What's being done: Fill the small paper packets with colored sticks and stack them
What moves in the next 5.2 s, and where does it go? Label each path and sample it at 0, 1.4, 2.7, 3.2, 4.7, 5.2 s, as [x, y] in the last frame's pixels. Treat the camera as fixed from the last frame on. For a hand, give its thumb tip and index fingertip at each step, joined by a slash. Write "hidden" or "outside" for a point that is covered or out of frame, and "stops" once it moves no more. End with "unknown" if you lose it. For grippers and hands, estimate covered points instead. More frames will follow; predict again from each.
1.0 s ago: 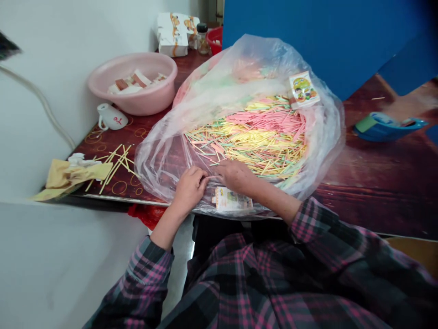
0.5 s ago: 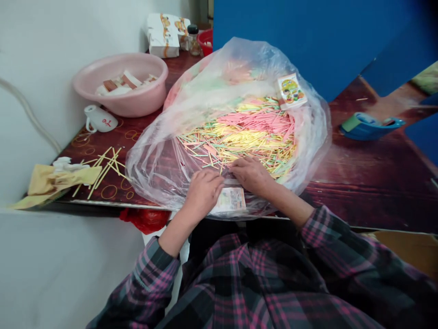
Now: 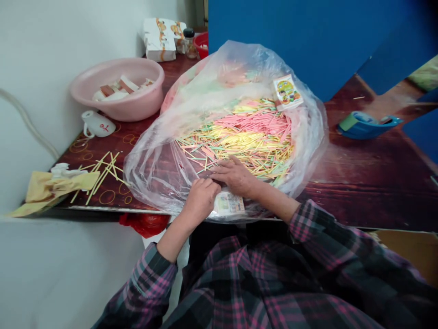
small printed paper packet: [227, 203] [236, 185] [239, 185] [239, 189] [233, 165] [246, 163]
left hand: [218, 188]/[218, 193] [237, 190]/[238, 190] [234, 184]/[236, 189] [233, 187]/[234, 193] [229, 165]/[229, 170] [242, 160]/[241, 163]
right hand: [219, 180]/[210, 180] [242, 186]/[241, 193] [242, 169]/[244, 168] [239, 166]/[243, 164] [242, 162]/[240, 164] [239, 166]/[234, 168]

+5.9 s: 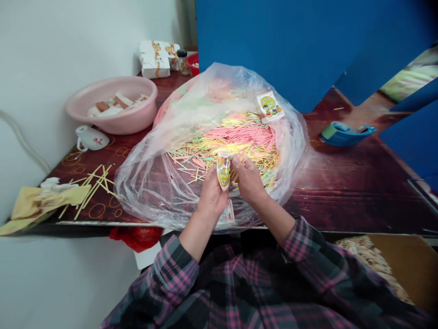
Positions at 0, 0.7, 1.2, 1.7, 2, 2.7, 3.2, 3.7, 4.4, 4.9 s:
small printed paper packet: [223, 171] [229, 162] [232, 170] [233, 175] [232, 178] [232, 181] [233, 180] [240, 183] [240, 186] [240, 186]
bunch of colored sticks: [241, 158] [240, 169] [248, 167] [247, 168] [255, 161] [250, 173] [267, 170] [270, 161] [258, 171] [256, 165]
left hand: [226, 163]/[228, 163] [226, 157]/[223, 162] [230, 166]/[227, 171] [231, 170]/[229, 173] [225, 176]/[225, 177] [226, 176]/[227, 177] [227, 175]/[224, 179] [238, 178]/[233, 180] [242, 179]/[236, 181] [242, 180]/[236, 183]
right hand: [234, 158]/[231, 163] [233, 175]/[237, 183] [240, 164]/[238, 165] [242, 165]/[238, 172] [250, 157]/[242, 163] [235, 175]/[241, 180] [247, 165]/[247, 177] [288, 138]/[260, 151] [260, 155]/[239, 167] [273, 144]/[251, 153]

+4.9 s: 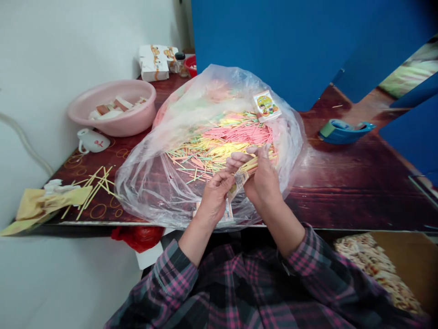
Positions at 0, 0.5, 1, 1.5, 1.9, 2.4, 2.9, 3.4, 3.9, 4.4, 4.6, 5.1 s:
small printed paper packet: [235, 185] [237, 183] [235, 181] [233, 176] [232, 177] [238, 172] [240, 178] [322, 189] stops
small printed paper packet: [226, 212] [226, 212] [226, 212] [226, 212] [226, 212] [226, 212] [226, 212] [226, 212] [223, 211] [222, 210] [224, 210] [231, 196]
bunch of colored sticks: [252, 164] [251, 163] [249, 174] [246, 168] hidden hidden hidden hidden hidden hidden hidden hidden
left hand: [238, 178]/[232, 181] [238, 179]/[233, 182] [237, 178]/[233, 181] [235, 176]/[229, 179] [234, 173]/[229, 178] [240, 175]/[230, 165] [240, 179]/[234, 169] [221, 206]/[221, 202] [222, 205]/[220, 204] [223, 205]/[220, 202] [222, 203]/[220, 207] [231, 196]/[223, 178]
right hand: [267, 142]/[247, 152] [271, 145]/[250, 152] [250, 162]/[236, 165] [234, 156]/[224, 162] [235, 157]/[224, 156] [237, 170]/[239, 154] [244, 174]/[241, 176] [331, 182]/[332, 174] [233, 204]/[230, 208] [235, 202]/[231, 204] [236, 201]/[232, 204] [240, 191]/[242, 199]

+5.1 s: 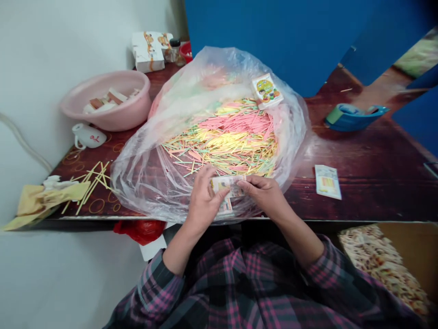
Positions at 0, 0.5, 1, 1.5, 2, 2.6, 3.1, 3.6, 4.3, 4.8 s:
small printed paper packet: [225, 187] [222, 194] [225, 196] [228, 197] [229, 198] [229, 197] [219, 179] [214, 177] [223, 159] [200, 155]
bunch of colored sticks: hidden hidden hidden hidden [234, 176] [242, 164] [239, 163] [242, 156] [238, 160] [244, 154]
left hand: [228, 188]/[219, 170] [220, 191]/[220, 182] [223, 191]/[225, 197] [227, 193]/[227, 199] [227, 194]/[228, 200] [226, 194]/[227, 200] [217, 181]/[215, 183] [217, 178]/[214, 182] [224, 153]/[220, 158] [201, 149]/[198, 156]
right hand: [236, 183]/[239, 191] [230, 187]/[242, 200] [237, 168]/[233, 172] [239, 171]/[238, 172] [236, 173]/[236, 174] [243, 165]/[239, 163] [230, 164]/[230, 169] [236, 156]/[235, 161] [232, 169]/[229, 173] [236, 161]/[237, 170]

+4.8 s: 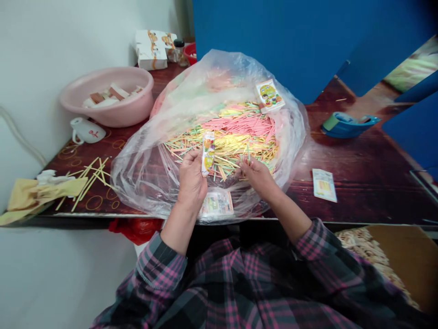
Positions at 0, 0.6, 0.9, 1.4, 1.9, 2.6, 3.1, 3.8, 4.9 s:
small printed paper packet: [208, 154] [216, 157] [231, 169] [130, 173] [173, 173] [235, 174] [235, 174] [235, 172] [233, 170]
bunch of colored sticks: [246, 155] [243, 161] [245, 162] [242, 160] [238, 163] [281, 138] [277, 142] [270, 154] hidden
left hand: [207, 148]/[202, 154] [216, 153]/[213, 161] [225, 170]/[227, 174] [125, 178]/[130, 181] unknown
right hand: [239, 161]/[239, 170] [236, 164]/[237, 170] [239, 165]/[244, 174] [229, 168]/[233, 173] [235, 161]/[235, 165] [265, 136]/[248, 137] [262, 139]/[247, 145] [258, 149]/[244, 153] [243, 155]/[234, 148]

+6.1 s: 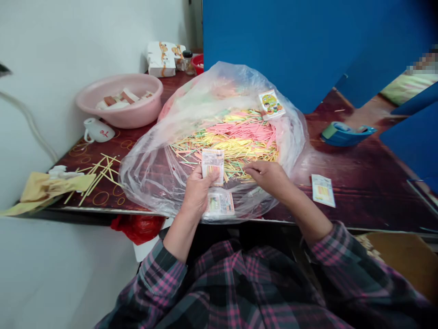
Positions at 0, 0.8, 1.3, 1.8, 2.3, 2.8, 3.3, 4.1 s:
small printed paper packet: [213, 167] [228, 179] [235, 180] [238, 182] [237, 186] [253, 177] [328, 188] [326, 186]
small printed paper packet: [219, 204] [219, 204] [219, 204] [219, 204] [219, 204] [219, 204] [219, 204] [228, 186]
few yellow sticks: hidden [248, 169] [269, 152] [251, 165] hidden hidden hidden hidden
left hand: [223, 171]/[214, 164] [228, 176]/[230, 173] [230, 177]/[235, 175] [234, 177]/[240, 178] [237, 175]/[238, 184] [242, 172]/[243, 173] [220, 195]/[221, 192] [226, 190]/[226, 182]
right hand: [246, 169]/[243, 173] [246, 171]/[246, 175] [264, 153]/[267, 157] [246, 168]/[247, 170] [240, 169]/[234, 158] [246, 172]/[242, 165] [332, 179]/[331, 174] [235, 186]/[235, 193]

